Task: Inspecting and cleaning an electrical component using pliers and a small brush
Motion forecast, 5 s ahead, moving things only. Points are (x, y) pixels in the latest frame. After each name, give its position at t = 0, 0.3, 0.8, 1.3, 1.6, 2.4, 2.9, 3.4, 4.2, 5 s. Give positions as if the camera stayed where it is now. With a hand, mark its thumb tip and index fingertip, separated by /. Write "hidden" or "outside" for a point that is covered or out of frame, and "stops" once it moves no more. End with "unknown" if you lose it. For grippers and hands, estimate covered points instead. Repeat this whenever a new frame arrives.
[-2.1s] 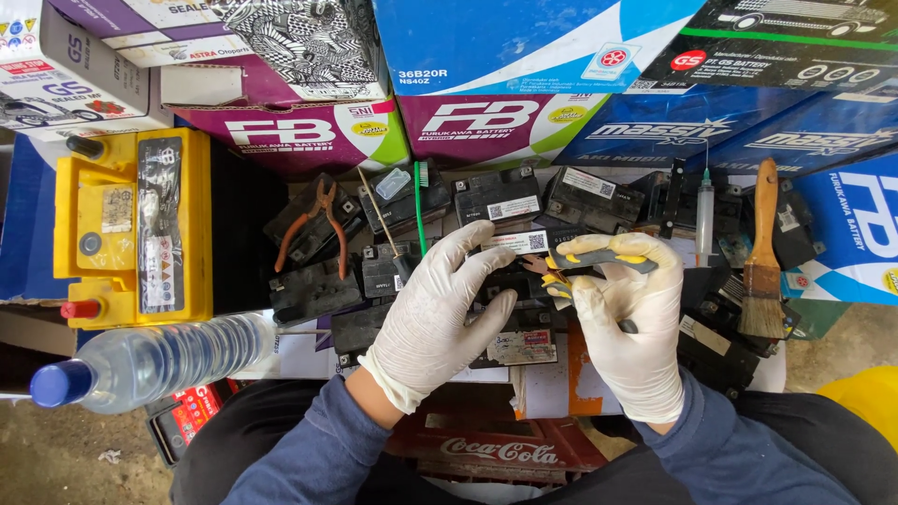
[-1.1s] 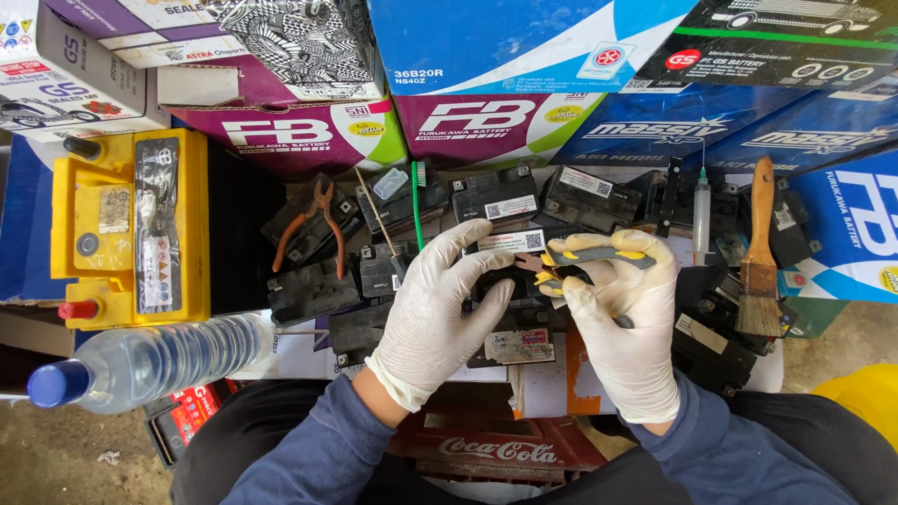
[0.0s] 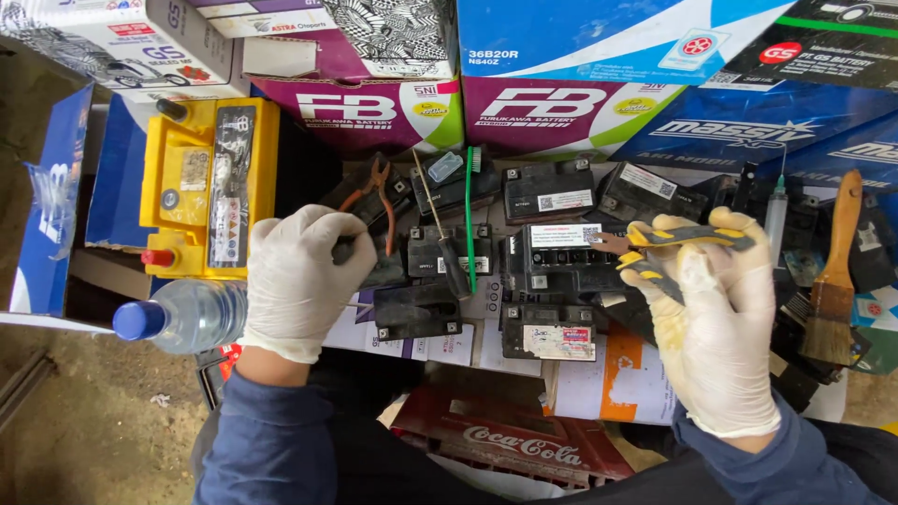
yellow and grey handled pliers: (657, 252) (664, 249) (662, 249) (659, 248) (658, 249) (640, 254) (621, 251) (611, 261) (609, 261) (608, 276)
left hand: (357, 233)/(360, 233) (351, 263)/(343, 267) (347, 263)/(343, 267) (353, 264)/(352, 272) (344, 269)/(356, 267) (495, 273)/(491, 241) (558, 286)/(554, 232) (555, 287)/(550, 239) (555, 286)/(544, 243) (551, 284)/(557, 249)
right hand: (686, 256)/(711, 222) (695, 253)/(728, 217) (693, 252)/(726, 217) (690, 254)/(722, 217) (688, 252)/(721, 216) (677, 239)/(688, 214) (616, 253)/(626, 214) (593, 271)/(601, 226) (626, 277)/(652, 243) (604, 297)/(645, 269)

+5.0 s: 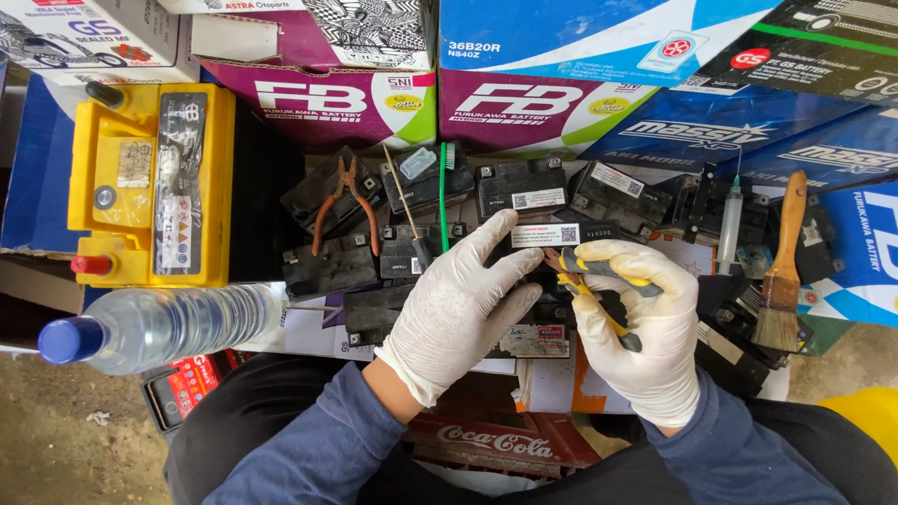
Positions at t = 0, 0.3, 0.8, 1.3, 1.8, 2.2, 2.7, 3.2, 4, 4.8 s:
yellow and grey handled pliers: (589, 278) (595, 272) (605, 268) (605, 271) (604, 269) (623, 257) (625, 254) (624, 254) (578, 260) (562, 269)
left hand: (532, 286)/(539, 251) (535, 280)/(541, 250) (544, 263)/(539, 254) (543, 269)/(538, 275) (437, 232)/(444, 221) (341, 262)/(343, 261) (344, 259)/(356, 254) (332, 258)/(357, 246) (519, 289)/(509, 215) (520, 290)/(508, 213)
right hand: (586, 298)/(625, 270) (611, 285)/(644, 253) (652, 270)/(661, 237) (648, 273)/(661, 242) (650, 275)/(667, 239) (678, 259)/(694, 227) (676, 254)/(693, 227) (676, 257)/(691, 224) (588, 267)/(607, 228) (576, 283)/(600, 259)

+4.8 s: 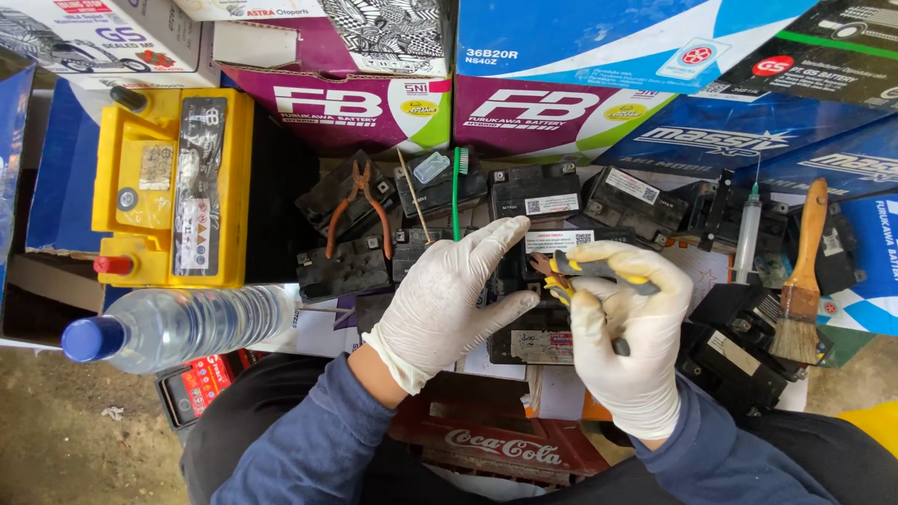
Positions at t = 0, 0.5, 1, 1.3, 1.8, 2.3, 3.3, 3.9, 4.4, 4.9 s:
yellow and grey handled pliers: (578, 279) (584, 283) (573, 299) (565, 301) (568, 299) (593, 271) (625, 266) (649, 246) (737, 197) (701, 202)
left hand: (534, 298)/(524, 221) (528, 278)/(527, 254) (524, 279)/(526, 251) (521, 280)/(523, 252) (524, 274)/(529, 254) (535, 258)/(538, 246) (340, 264)/(335, 272) (332, 274)/(323, 280) (334, 277)/(329, 280) (329, 274)/(329, 271)
right hand: (592, 294)/(618, 270) (598, 304)/(630, 274) (546, 329)/(612, 301) (538, 323)/(600, 318) (540, 321)/(608, 318) (579, 295)/(647, 267) (628, 282)/(686, 241) (657, 259)/(715, 226) (739, 190)/(786, 173) (699, 197)/(741, 174)

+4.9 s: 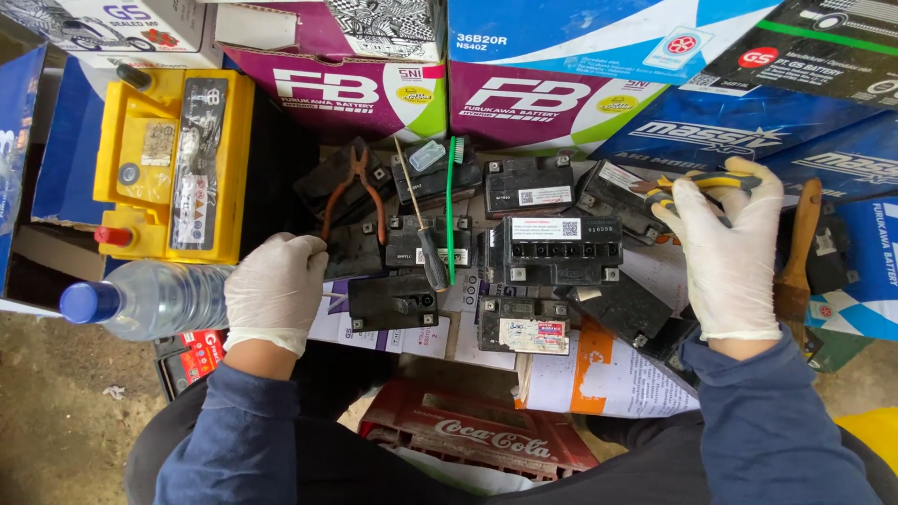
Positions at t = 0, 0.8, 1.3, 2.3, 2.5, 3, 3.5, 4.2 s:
yellow and grey handled pliers: (688, 191) (677, 175) (632, 190) (643, 189) stops
green toothbrush: (450, 210) (450, 210) (445, 208) (451, 164) (467, 167) (575, 211) (559, 287) (553, 289)
left hand: (323, 255)/(323, 252) (338, 210)/(344, 194) (436, 194)/(437, 175) (451, 185)/(448, 136) (489, 184)/(458, 99) (569, 250)/(554, 145) (522, 296)/(516, 200) (523, 296)/(519, 210)
right hand: (686, 187)/(727, 165) (665, 182)/(709, 159) (652, 181)/(669, 167) (733, 196)/(753, 160) (692, 233)/(713, 188) (636, 286)/(629, 219) (614, 344)/(593, 293) (606, 330)/(583, 288)

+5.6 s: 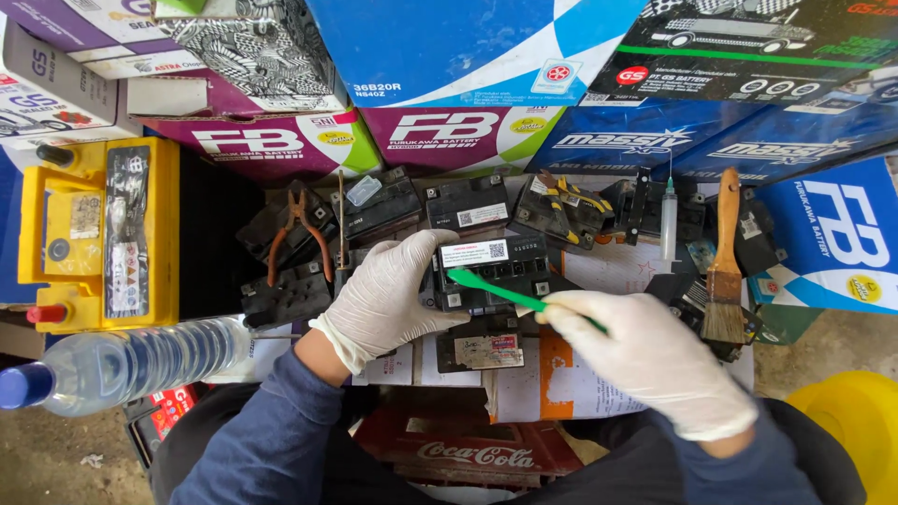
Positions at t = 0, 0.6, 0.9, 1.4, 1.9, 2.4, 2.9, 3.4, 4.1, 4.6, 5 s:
green toothbrush: (522, 299) (529, 291) (575, 290) (556, 279) (581, 279) (570, 279) (556, 283) (543, 283) (576, 279) (569, 284) (540, 294)
right hand: (553, 315)/(538, 312) (564, 297)/(545, 299) (610, 296)/(591, 286) (585, 279)/(571, 274) (616, 285)/(600, 291) (596, 288)/(581, 285) (623, 281)/(608, 276) (571, 294)/(557, 289) (609, 287)/(595, 294) (605, 295)/(591, 297) (574, 307)/(565, 309)

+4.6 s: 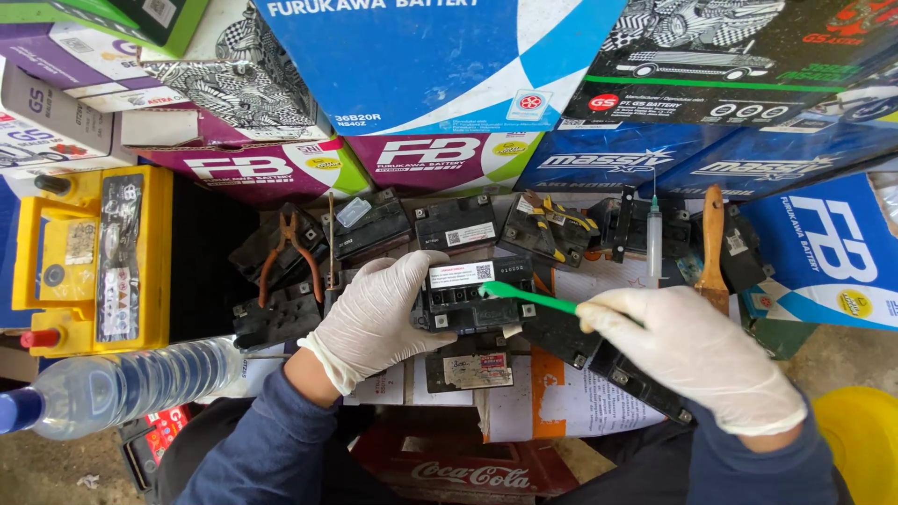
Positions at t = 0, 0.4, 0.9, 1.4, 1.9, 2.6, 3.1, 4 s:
green toothbrush: (554, 303) (526, 313) (521, 315) (534, 309) (546, 305) (578, 283) (576, 288) (489, 325)
right hand: (589, 315)/(577, 316) (559, 326)/(552, 328) (553, 328)/(549, 337) (565, 311)/(550, 307) (576, 317)/(565, 315) (602, 283)/(591, 278) (606, 290)/(591, 284) (521, 350)/(521, 355)

